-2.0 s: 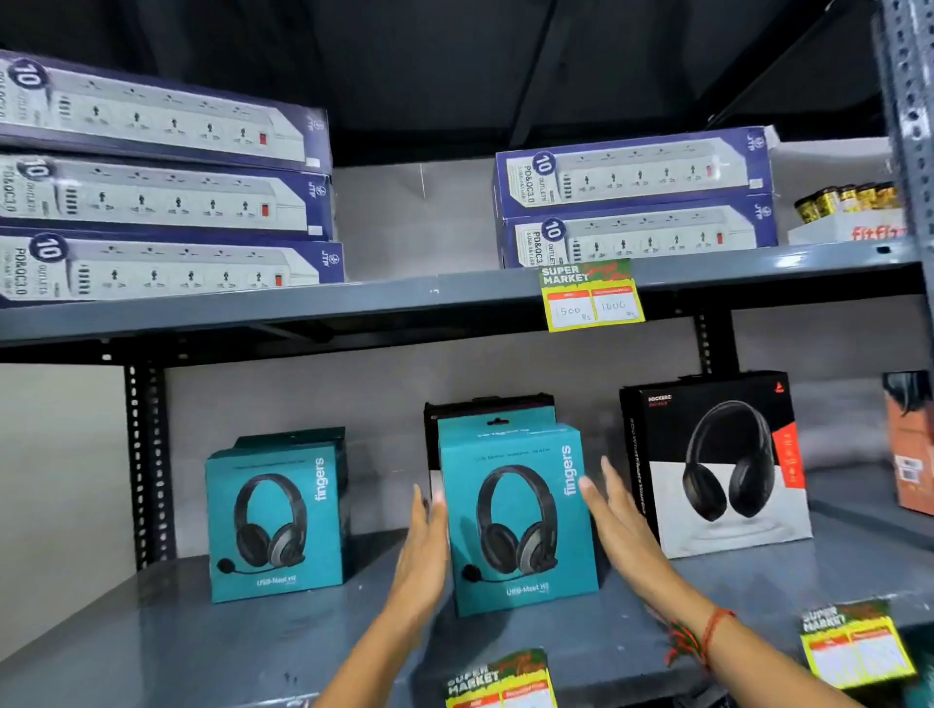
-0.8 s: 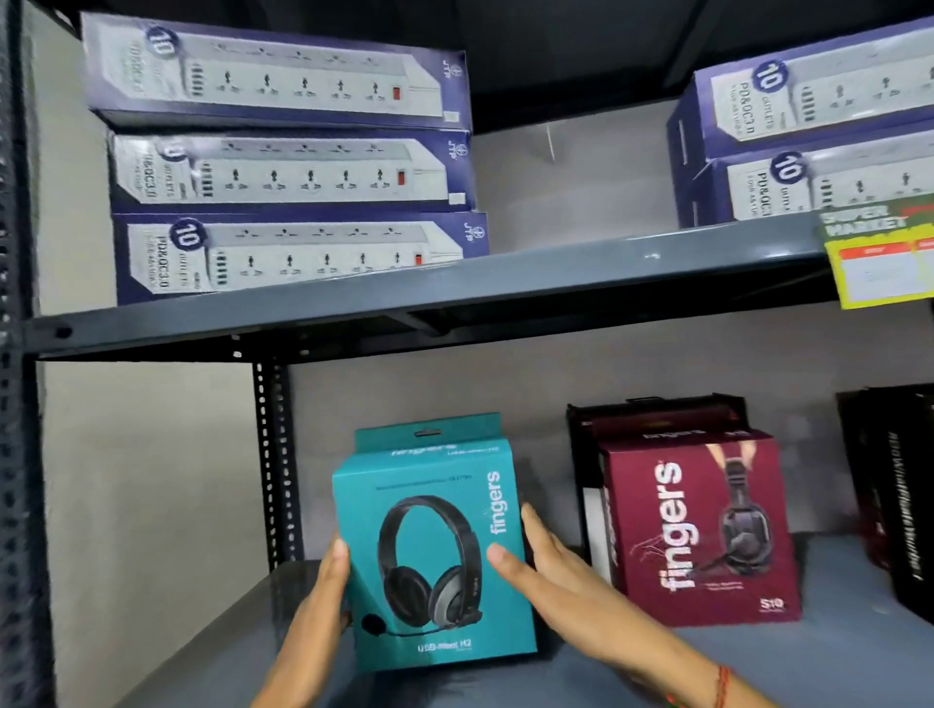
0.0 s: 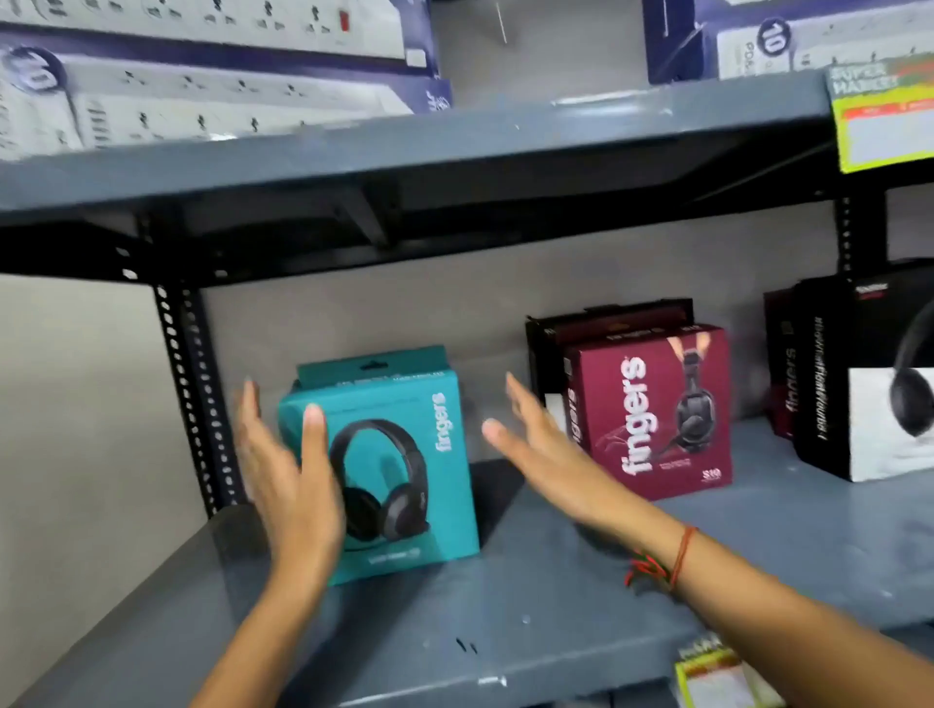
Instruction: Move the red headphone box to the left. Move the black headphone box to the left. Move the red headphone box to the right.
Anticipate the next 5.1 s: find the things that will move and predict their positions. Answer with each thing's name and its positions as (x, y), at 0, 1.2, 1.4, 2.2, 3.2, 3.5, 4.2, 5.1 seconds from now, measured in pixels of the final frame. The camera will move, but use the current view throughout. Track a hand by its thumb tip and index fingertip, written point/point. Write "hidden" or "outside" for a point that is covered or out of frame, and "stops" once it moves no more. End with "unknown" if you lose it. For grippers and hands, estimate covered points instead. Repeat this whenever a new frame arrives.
dark red headphone box: (649, 415) (597, 414) (505, 454) (391, 513) (391, 513) (391, 513) (391, 513) (400, 496)
black and white headphone box: (879, 372) (879, 372) (879, 372) (879, 372) outside (911, 351) (671, 394) (683, 395)
left hand: (311, 404)/(249, 380) (578, 352)/(580, 416) (475, 442)/(507, 465) (704, 329)/(659, 277) (871, 304)/(835, 356) (823, 321)/(754, 371) (590, 378)/(592, 390) (422, 467)/(347, 479)
right hand: (477, 421)/(506, 366) (729, 320)/(685, 355) (647, 390)/(602, 388) (785, 350)/(784, 305) outside outside (759, 364)/(715, 355) (580, 443)/(523, 426)

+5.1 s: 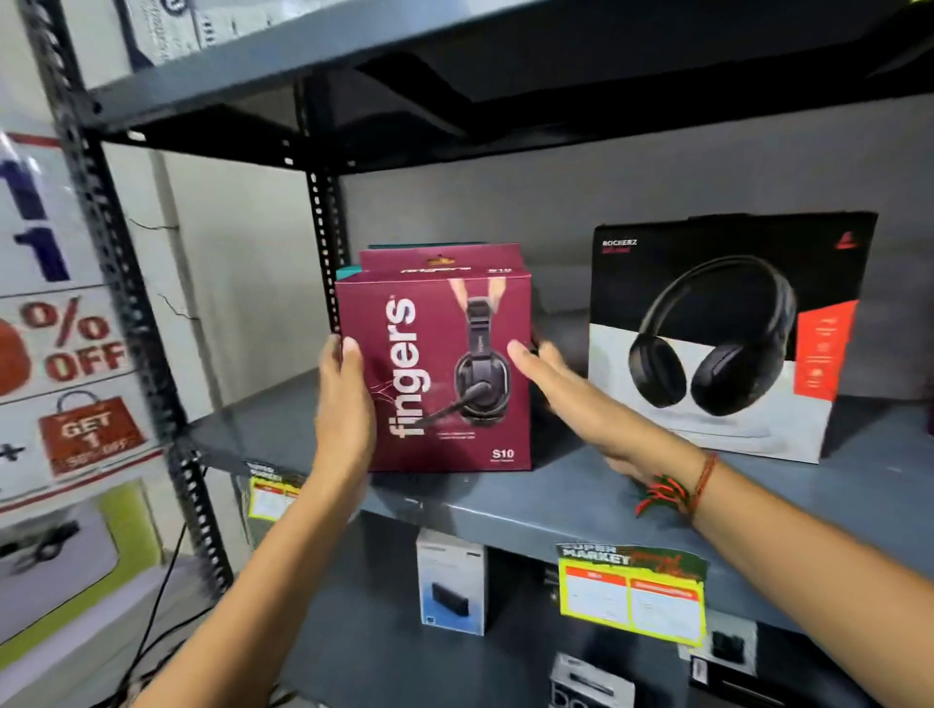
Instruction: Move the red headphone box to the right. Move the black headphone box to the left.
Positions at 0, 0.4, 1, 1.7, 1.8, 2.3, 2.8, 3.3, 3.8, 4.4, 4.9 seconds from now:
dark red headphone box: (435, 371) (535, 356) outside outside outside outside outside outside stops
black and white headphone box: (722, 336) (722, 336) (722, 336) (722, 336) (722, 336) (722, 336) (722, 336) (722, 336) (699, 344) (699, 351) (720, 360)
left hand: (358, 325)/(349, 332) (400, 278)/(450, 336) outside/(898, 220) outside outside outside outside outside/(800, 227) (641, 391)/(567, 341) (643, 402)/(622, 362) (647, 421)/(606, 365)
right hand: (504, 340)/(525, 330) (635, 262)/(591, 326) outside outside outside outside outside outside (761, 377)/(768, 348) (753, 388)/(749, 365) (789, 397)/(829, 346)

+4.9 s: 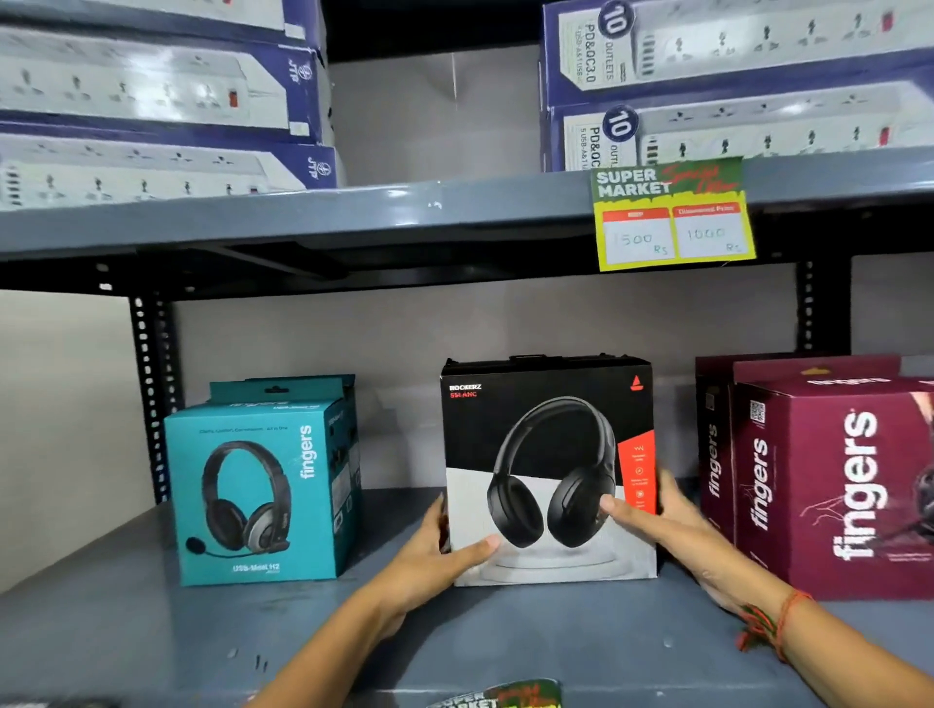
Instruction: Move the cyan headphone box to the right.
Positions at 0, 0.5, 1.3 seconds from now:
left hand: (501, 544)/(462, 488) (266, 489)/(130, 429) (223, 547)/(240, 501)
right hand: (597, 509)/(619, 454) (333, 518)/(384, 406) (269, 522)/(297, 484)

